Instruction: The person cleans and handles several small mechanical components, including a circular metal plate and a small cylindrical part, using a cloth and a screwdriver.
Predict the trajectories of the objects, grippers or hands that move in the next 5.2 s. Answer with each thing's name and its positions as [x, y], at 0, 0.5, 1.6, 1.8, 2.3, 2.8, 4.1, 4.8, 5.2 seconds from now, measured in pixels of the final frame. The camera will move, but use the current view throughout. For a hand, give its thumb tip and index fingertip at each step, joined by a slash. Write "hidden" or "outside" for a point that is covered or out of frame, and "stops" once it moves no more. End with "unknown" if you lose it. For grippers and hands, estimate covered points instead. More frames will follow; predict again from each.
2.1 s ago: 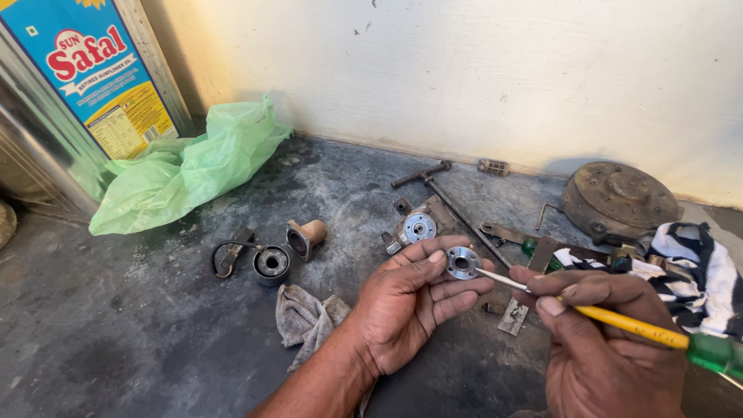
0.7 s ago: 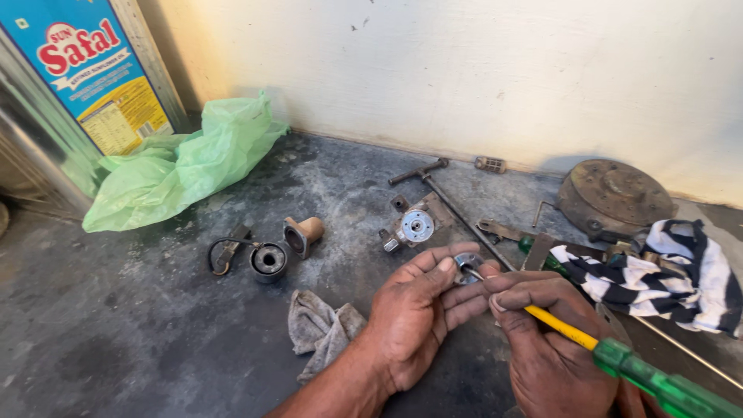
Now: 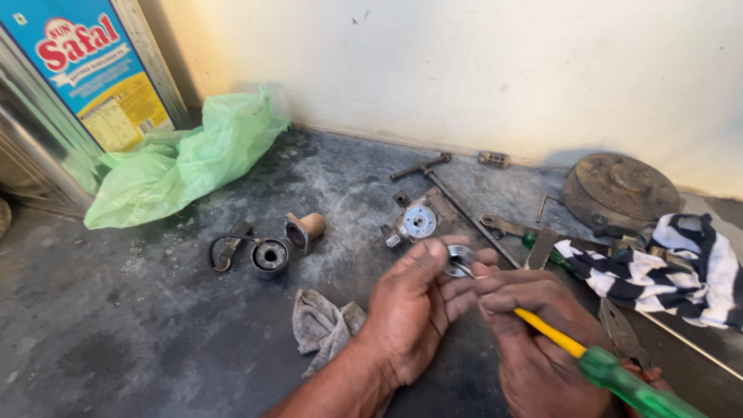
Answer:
round metal flanged part with holes: [459, 260] [454, 257] [434, 255] [436, 256] [438, 253] [435, 254] [441, 254] [446, 265] [447, 261]
screwdriver with green handle and yellow shaft: [577, 351] [558, 349] [549, 353] [551, 347] [559, 343] [563, 340] [554, 345] [552, 332] [553, 328]
left hand: [434, 242]/[465, 249] [428, 241]/[463, 234] [405, 240]/[439, 236] [408, 242]/[439, 240] [411, 238]/[442, 236] [408, 241]/[441, 237] [416, 238]/[436, 245] [425, 246]/[442, 255] [422, 244]/[444, 250]
right hand: [490, 299]/[494, 302] [485, 300]/[486, 283] [473, 296]/[476, 286] [473, 297]/[475, 286] [477, 293]/[481, 286] [479, 292]/[481, 287] [476, 295]/[478, 283] [476, 287]/[481, 283] [476, 288]/[478, 280]

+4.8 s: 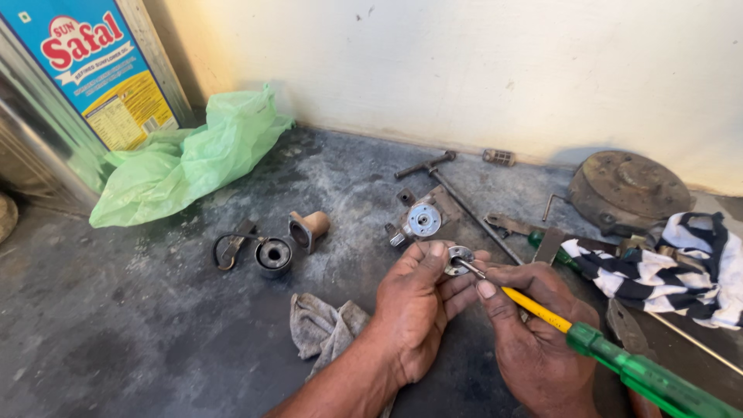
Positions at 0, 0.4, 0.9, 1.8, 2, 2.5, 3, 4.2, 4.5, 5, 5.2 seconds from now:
round metal flanged part with holes: [457, 260] [458, 255] [461, 255] [452, 249] [464, 258] [465, 255] [460, 245] [468, 255] [463, 248] [468, 254] [474, 253]
screwdriver with green handle and yellow shaft: [569, 330] [570, 326] [578, 337] [583, 342] [583, 334] [574, 343] [583, 345] [579, 333] [593, 335] [569, 343] [555, 349]
left hand: [436, 240]/[454, 249] [433, 238]/[455, 245] [446, 233]/[449, 246] [427, 231]/[449, 237] [440, 239]/[463, 246] [443, 237]/[464, 244] [435, 229]/[445, 240] [454, 237]/[465, 241] [439, 232]/[458, 234] [452, 238]/[467, 246] [465, 238]/[465, 245]

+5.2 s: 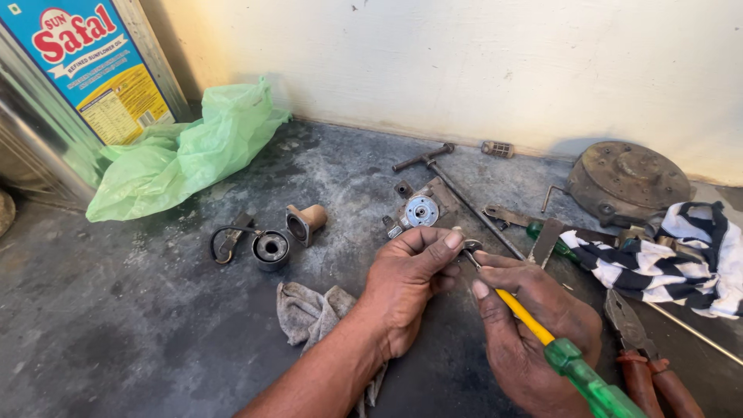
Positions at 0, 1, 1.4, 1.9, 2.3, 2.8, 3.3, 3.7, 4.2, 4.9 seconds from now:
round metal flanged part with holes: [468, 247] [459, 248] [451, 243] [470, 247] [452, 241] [456, 246] [456, 245] [464, 243] [458, 239] [495, 302]
screwdriver with green handle and yellow shaft: [548, 341] [558, 331] [571, 329] [538, 340] [567, 331] [559, 321] [630, 317] [640, 255] [646, 246] [615, 250]
flat hacksaw blade: [543, 246] [543, 246] [543, 246] [543, 246] [543, 246] [543, 246] [543, 246] [543, 246] [543, 246] [548, 264]
left hand: [459, 233]/[459, 240] [443, 231]/[460, 233] [428, 227]/[451, 231] [455, 233]/[462, 242] [430, 228]/[444, 231] [437, 234]/[454, 236] [433, 230]/[453, 233] [434, 239]/[455, 229] [463, 257]/[457, 224] [511, 335]/[489, 304]
right hand: [481, 283]/[485, 276] [481, 276]/[487, 268] [486, 280]/[486, 270] [473, 281]/[480, 271] [488, 280]/[489, 272] [481, 277]/[483, 268] [532, 266]/[537, 266] [565, 266]/[573, 248] [602, 265]/[626, 245] [530, 282]/[564, 264]

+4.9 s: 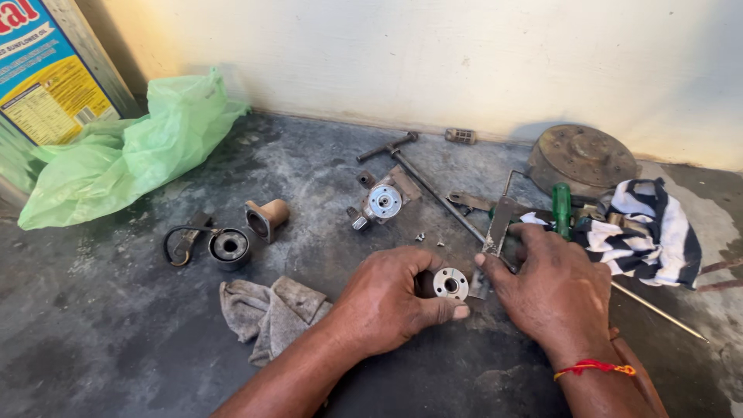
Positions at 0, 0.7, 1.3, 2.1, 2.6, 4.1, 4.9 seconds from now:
round metal flanged part with holes: [450, 284] [445, 278] [443, 281] [436, 278] stops
flat hacksaw blade: [493, 244] [496, 222] [511, 240] [490, 239] [497, 238] [486, 236] [489, 230]
left hand: [465, 316]/[445, 287] [454, 306]/[445, 274] [453, 309]/[447, 230] [443, 304]/[428, 222] [445, 307]/[430, 217] [444, 311]/[440, 219] [437, 307]/[432, 218]
right hand: [486, 263]/[518, 244] [517, 240]/[515, 233] [498, 246]/[503, 243] [475, 246]/[484, 243] [481, 245]/[490, 244] [473, 250]/[476, 248] [474, 246]/[476, 238]

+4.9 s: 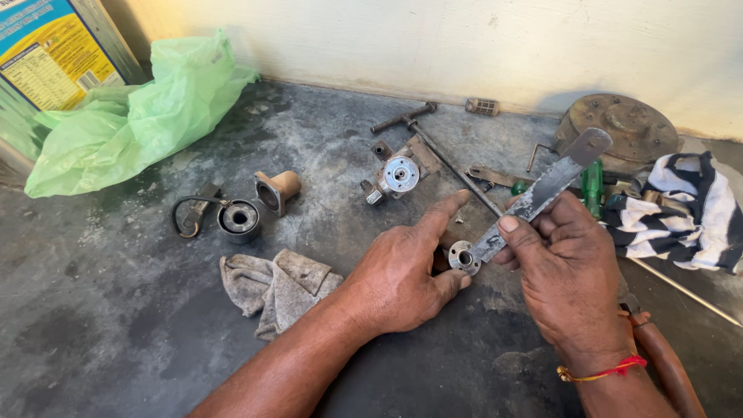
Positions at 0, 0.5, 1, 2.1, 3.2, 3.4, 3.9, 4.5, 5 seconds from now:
round metal flanged part with holes: [463, 258] [461, 255] [462, 256] [461, 253] [466, 253] [462, 251] [461, 247] [446, 220] [435, 170]
flat hacksaw blade: [541, 195] [532, 195] [533, 195] [526, 198] [543, 203] [533, 201] [543, 198] [517, 230] [472, 284]
left hand: [463, 284]/[461, 188] [462, 280]/[458, 185] [462, 282]/[456, 190] [465, 280]/[457, 185] [463, 280]/[455, 184] [466, 275]/[458, 177] [463, 273]/[463, 177] [438, 240]/[442, 165] [391, 161]/[393, 120]
right hand: [505, 220]/[508, 212] [498, 223]/[502, 215] [501, 224]/[505, 220] [497, 226]/[511, 237] [496, 228]/[511, 213] [489, 234]/[501, 222] [497, 228]/[509, 212] [501, 241]/[498, 221] [517, 218]/[519, 199]

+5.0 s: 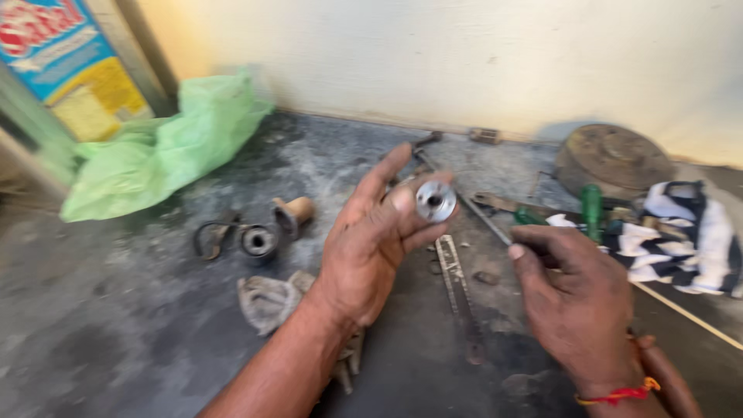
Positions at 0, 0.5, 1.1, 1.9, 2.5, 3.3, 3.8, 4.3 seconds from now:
round metal flanged part with holes: [435, 201] [413, 189] [458, 235] [446, 241] hidden hidden hidden hidden
screwdriver with green handle and yellow shaft: [593, 226] [593, 226] [593, 226] [602, 244] [626, 227] [579, 264] [537, 271] [477, 249]
grey rag: [279, 304] [332, 346] [437, 318] [440, 324] [429, 322] [432, 326] [430, 312] [396, 279]
left hand: [396, 195]/[397, 155] [372, 177]/[385, 142] [433, 211]/[441, 193] [448, 254]/[441, 191] [437, 249]/[427, 198] [437, 251]/[427, 200] [419, 235]/[411, 197] [369, 210]/[356, 179]
right hand: [513, 244]/[514, 226] [369, 386]/[356, 366] [492, 253]/[495, 235] [579, 239]/[604, 231] [637, 234]/[653, 203] [552, 254]/[592, 236] [502, 264]/[540, 250] [503, 275]/[502, 249]

